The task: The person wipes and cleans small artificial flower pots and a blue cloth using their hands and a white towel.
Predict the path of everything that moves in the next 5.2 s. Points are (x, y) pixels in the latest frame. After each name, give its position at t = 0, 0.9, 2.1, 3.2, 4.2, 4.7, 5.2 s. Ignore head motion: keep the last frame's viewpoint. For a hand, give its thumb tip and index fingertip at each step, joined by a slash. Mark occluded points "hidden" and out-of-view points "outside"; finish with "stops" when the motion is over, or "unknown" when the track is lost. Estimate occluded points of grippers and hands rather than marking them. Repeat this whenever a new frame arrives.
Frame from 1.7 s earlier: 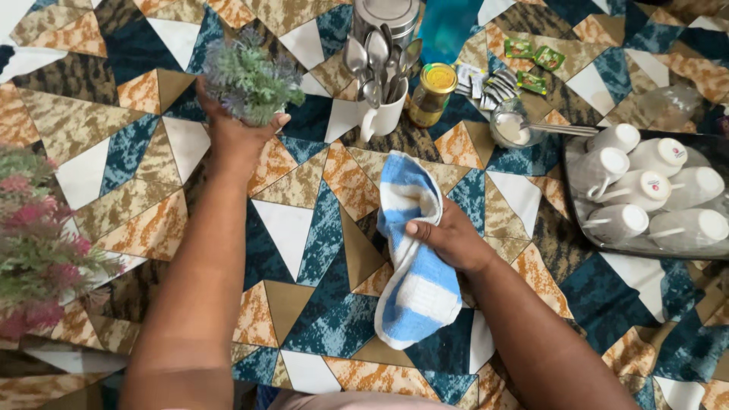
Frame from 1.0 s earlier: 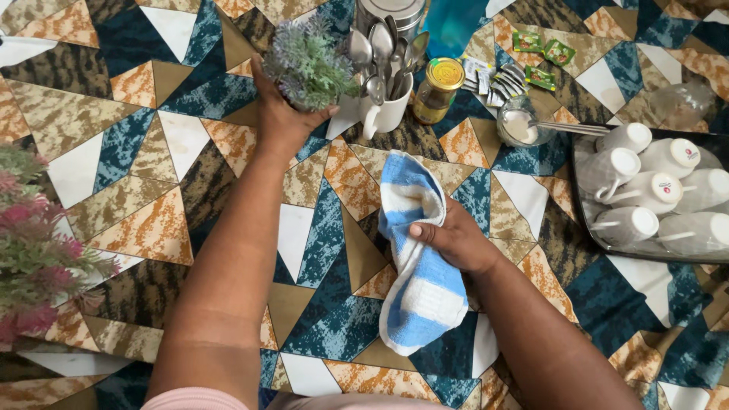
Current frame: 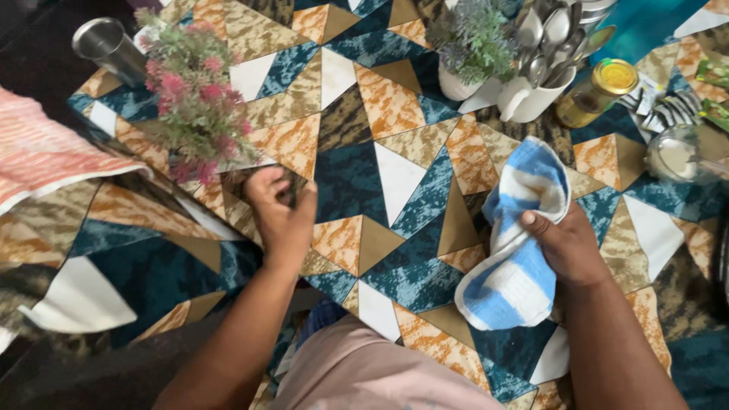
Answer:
pink artificial flowers in white pot: (207, 131) (201, 134) (304, 70) (310, 71) stops
pink artificial flowers in white pot: (182, 59) (182, 59) (182, 59) (182, 59) (156, 50) (446, 155) (489, 205)
blue and white striped cloth: (519, 241) (512, 243) (512, 238) (509, 238) (507, 242) (580, 212) (522, 243)
left hand: (311, 179)/(274, 162) (247, 164)/(213, 163) (302, 92)/(268, 75) (226, 89)/(180, 106) (205, 66)/(155, 79) (449, 193)/(442, 163) (479, 247)/(481, 210)
right hand: (524, 215)/(518, 185) (521, 216)/(515, 186) (519, 212)/(512, 182) (519, 212)/(515, 183) (513, 217)/(509, 188) (632, 215)/(634, 175) (527, 213)/(546, 187)

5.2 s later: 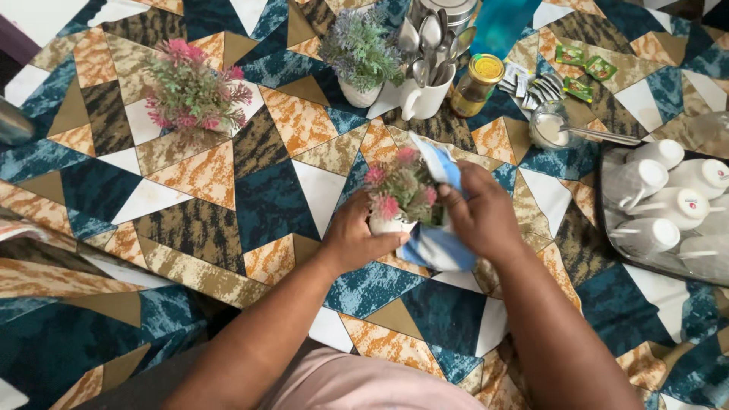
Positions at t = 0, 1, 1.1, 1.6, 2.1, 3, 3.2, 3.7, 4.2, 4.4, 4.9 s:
pink artificial flowers in white pot: (399, 196) (406, 209) (403, 205) (381, 179) (358, 149) (380, 157) (365, 146) (385, 153) stops
blue and white striped cloth: (442, 222) (458, 242) (454, 238) (425, 210) (424, 229) (424, 248) (411, 237) (422, 248) stops
left hand: (404, 236)/(399, 200) (382, 226)/(385, 180) (380, 222)/(379, 175) (394, 208)/(371, 174) (366, 187)/(371, 172) (387, 203)/(381, 172) (381, 192)/(382, 177) (384, 191)/(379, 166) (380, 187)/(384, 173) (379, 188)/(382, 172) (379, 184)/(386, 179)
right hand: (440, 193)/(451, 167) (448, 194)/(452, 202) (456, 190)/(455, 198) (414, 207)/(416, 174) (428, 204)/(440, 176) (406, 209)/(400, 200) (399, 220)/(401, 192) (407, 208)/(399, 193) stops

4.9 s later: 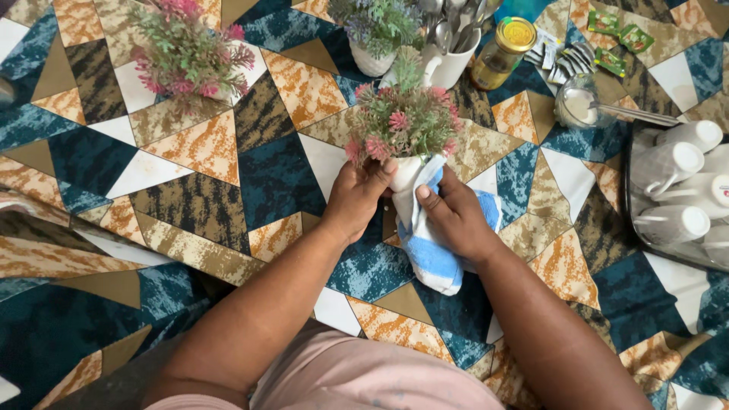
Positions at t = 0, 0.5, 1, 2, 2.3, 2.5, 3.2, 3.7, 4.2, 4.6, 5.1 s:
pink artificial flowers in white pot: (404, 130) (404, 133) (405, 137) (512, 72) (558, 75) (557, 79) (515, 90) (396, 149) (260, 175) (238, 184) (145, 189)
blue and white striped cloth: (431, 233) (429, 237) (431, 240) (488, 203) (512, 202) (511, 204) (494, 209) (439, 264) (446, 169) (425, 146) (252, 348)
left hand: (393, 162)/(400, 156) (400, 169)/(402, 157) (399, 184)/(399, 168) (247, 382)/(243, 384) (370, 218)/(388, 186) (447, 159)/(444, 122) (250, 371)/(236, 358) (376, 250)/(364, 213) (306, 219)/(287, 192) (285, 213)/(261, 191) (231, 240)/(214, 210)
right hand: (421, 188)/(414, 170) (407, 196)/(421, 169) (407, 204)/(419, 181) (529, 139)/(496, 123) (569, 136)/(526, 106) (565, 139)/(522, 111) (530, 145)/(493, 126) (412, 217)/(414, 176) (446, 135)/(466, 98) (412, 181)/(443, 113) (301, 337)/(261, 329)

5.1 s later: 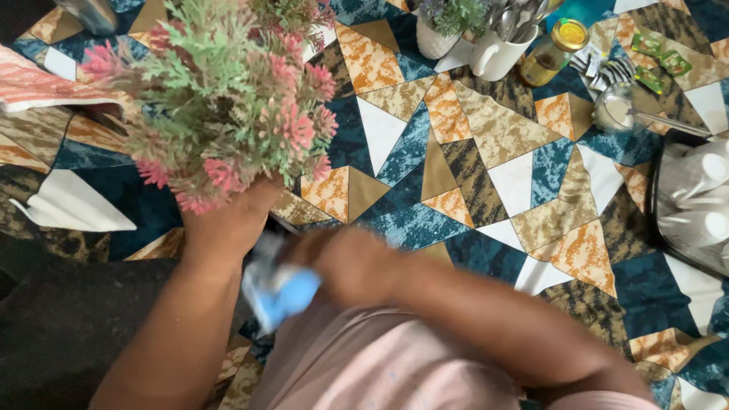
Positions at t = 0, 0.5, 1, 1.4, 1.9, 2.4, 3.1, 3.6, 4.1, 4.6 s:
pink artificial flowers in white pot: (228, 102) (257, 111) (252, 109) (251, 96) (268, 111) (259, 101) (268, 91) (279, 98) (235, 92) (186, 25)
blue and white striped cloth: (277, 285) (292, 261) (450, 58) (285, 315) (572, 172) (337, 251) (299, 241) (432, 147) (363, 196) (367, 187)
left hand: (288, 167)/(278, 137) (310, 169)/(294, 135) (305, 166)/(292, 131) (303, 150)/(279, 119) (311, 154)/(293, 130) (313, 145)/(299, 121) (286, 143)/(296, 118) (259, 147)/(314, 125) (233, 133)/(273, 104) (242, 51)/(175, 49)
right hand: (323, 285)/(288, 268) (337, 291)/(308, 264) (448, 107)/(460, 66) (331, 327)/(286, 316) (536, 206)/(556, 169) (374, 266)/(351, 228) (326, 280)/(293, 253) (442, 172)/(431, 138) (381, 212)/(370, 180) (396, 182)/(380, 179)

